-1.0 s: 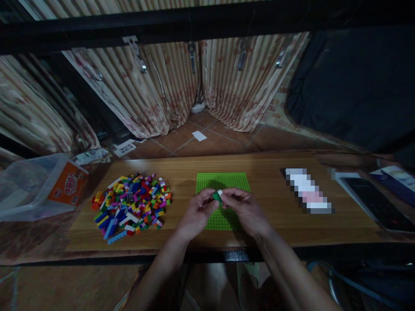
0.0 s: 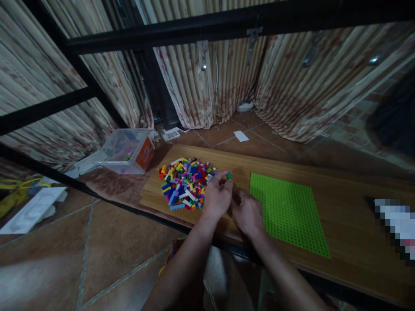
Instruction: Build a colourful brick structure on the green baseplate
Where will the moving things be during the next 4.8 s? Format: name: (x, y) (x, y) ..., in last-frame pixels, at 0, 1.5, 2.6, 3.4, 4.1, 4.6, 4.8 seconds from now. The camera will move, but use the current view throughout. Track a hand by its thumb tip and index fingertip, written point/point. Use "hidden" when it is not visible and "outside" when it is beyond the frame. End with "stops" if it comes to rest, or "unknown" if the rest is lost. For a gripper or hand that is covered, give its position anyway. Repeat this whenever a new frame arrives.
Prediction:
dark green brick: (229, 176) (301, 182) (288, 212) (297, 202) (289, 199) stops
left hand: (231, 180)/(231, 173) (208, 160)/(205, 152) (280, 194)/(275, 192) (277, 197)/(274, 193) (270, 197)/(276, 191) (268, 196)/(274, 194) (267, 198)/(272, 196)
right hand: (231, 196)/(228, 192) (295, 185)/(293, 180) (289, 217)/(284, 212) (296, 206)/(288, 194) (290, 202)/(284, 193) (290, 201)/(283, 196) (290, 201)/(283, 196)

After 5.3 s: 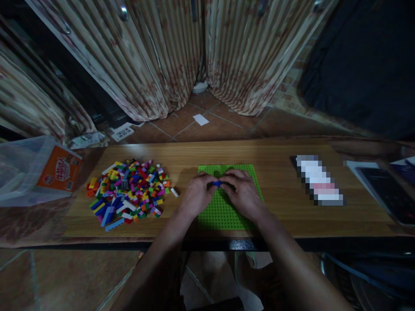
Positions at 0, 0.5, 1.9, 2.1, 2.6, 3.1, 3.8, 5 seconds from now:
dark green brick: hidden hidden hidden hidden (231, 182) (239, 177) (237, 176) (235, 176)
left hand: (215, 187)/(220, 184) (208, 186)/(214, 180) (215, 183)/(213, 185) (215, 183)/(213, 184) (214, 183)/(215, 182) (170, 181)/(177, 180) (120, 198)/(126, 190) (119, 197)/(119, 193)
right hand: (222, 184)/(218, 181) (222, 185)/(219, 182) (221, 185)/(218, 182) (221, 185)/(218, 182) (229, 187)/(228, 178) (235, 180)/(237, 176) (231, 180)/(233, 173) (229, 179)/(231, 171)

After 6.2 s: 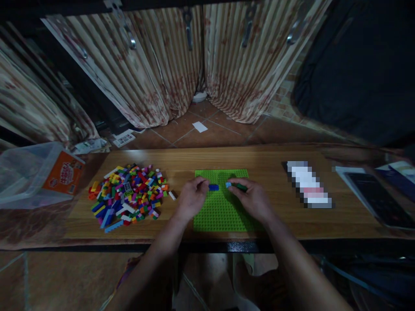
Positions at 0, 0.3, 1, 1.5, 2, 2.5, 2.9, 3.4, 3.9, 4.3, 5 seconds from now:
dark green brick: (240, 187) (232, 187) hidden hidden (236, 187) (234, 187) (231, 184) (232, 187) (229, 188) (230, 187) (233, 183)
small light blue brick: (228, 184) (220, 187) stops
left hand: (209, 182)/(212, 187) (209, 188)/(215, 184) (210, 197)/(220, 185) (213, 198)/(219, 189) (210, 199)/(219, 187) (212, 200)/(222, 185) stops
right hand: (229, 187)/(226, 182) (222, 188)/(219, 184) (222, 189)/(219, 186) (224, 189)/(218, 186) (227, 189)/(225, 179) (234, 190)/(231, 184) (228, 186)/(225, 182) (233, 189)/(229, 185) (228, 188)/(223, 186) (228, 188)/(223, 185) (231, 186)/(228, 179)

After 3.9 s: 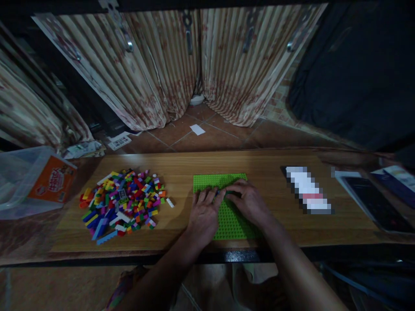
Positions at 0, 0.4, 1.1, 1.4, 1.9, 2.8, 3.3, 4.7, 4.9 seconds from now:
grey brick: hidden hidden hidden hidden hidden hidden hidden (161, 186) (175, 187)
left hand: (211, 209)/(224, 192) (213, 207)/(224, 194) (210, 207)/(223, 191) (210, 199)/(218, 185) (231, 210)/(228, 194) (233, 213)/(229, 195) (168, 186)/(168, 172) (161, 189)/(165, 191) (179, 187)/(181, 186)
right hand: (228, 195)/(223, 192) (228, 194)/(223, 191) (231, 192)/(228, 184) (235, 188)/(230, 185) (233, 189)/(229, 185) (234, 191)/(233, 180) (234, 190)/(233, 183) (234, 185)/(231, 181) (231, 185)/(228, 181)

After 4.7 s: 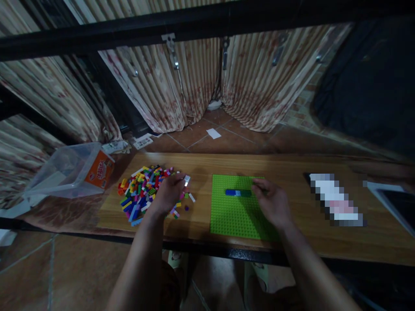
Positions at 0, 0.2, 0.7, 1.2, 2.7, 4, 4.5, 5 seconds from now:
grey brick: (187, 180) (199, 182) (229, 193) (237, 196) (228, 199) stops
left hand: (187, 182)/(189, 185) (203, 182)/(204, 182) (233, 195)/(233, 192) (221, 192)/(222, 188) (225, 198)/(225, 187) (225, 199)/(225, 193) (225, 199)/(226, 196) (223, 197)/(225, 193)
right hand: (254, 185)/(250, 182) (251, 185)/(248, 181) (228, 201)/(227, 191) (238, 200)/(236, 192) (234, 203)/(230, 194) (236, 206)/(228, 198) (238, 212)/(229, 197) (250, 202)/(240, 190)

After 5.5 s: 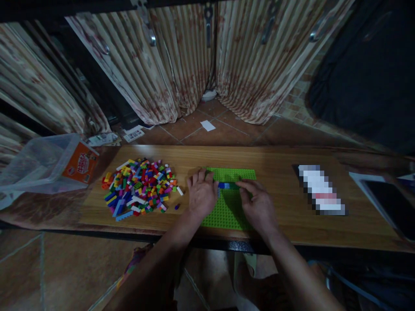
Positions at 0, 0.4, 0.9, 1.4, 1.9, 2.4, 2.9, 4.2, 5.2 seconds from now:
left hand: (216, 182)/(213, 174) (217, 182)/(211, 173) (216, 184)/(211, 174) (221, 195)/(213, 177) (222, 194)/(212, 177) (155, 182)/(161, 166) (155, 179)/(160, 168) (229, 184)/(227, 179) (232, 184)/(230, 183)
right hand: (242, 188)/(235, 183) (243, 192)/(237, 185) (242, 193)/(239, 186) (243, 192)/(238, 184) (241, 193)/(238, 184) (240, 191)/(239, 183) (239, 190)/(239, 183) (225, 184)/(224, 176) (230, 182)/(227, 179)

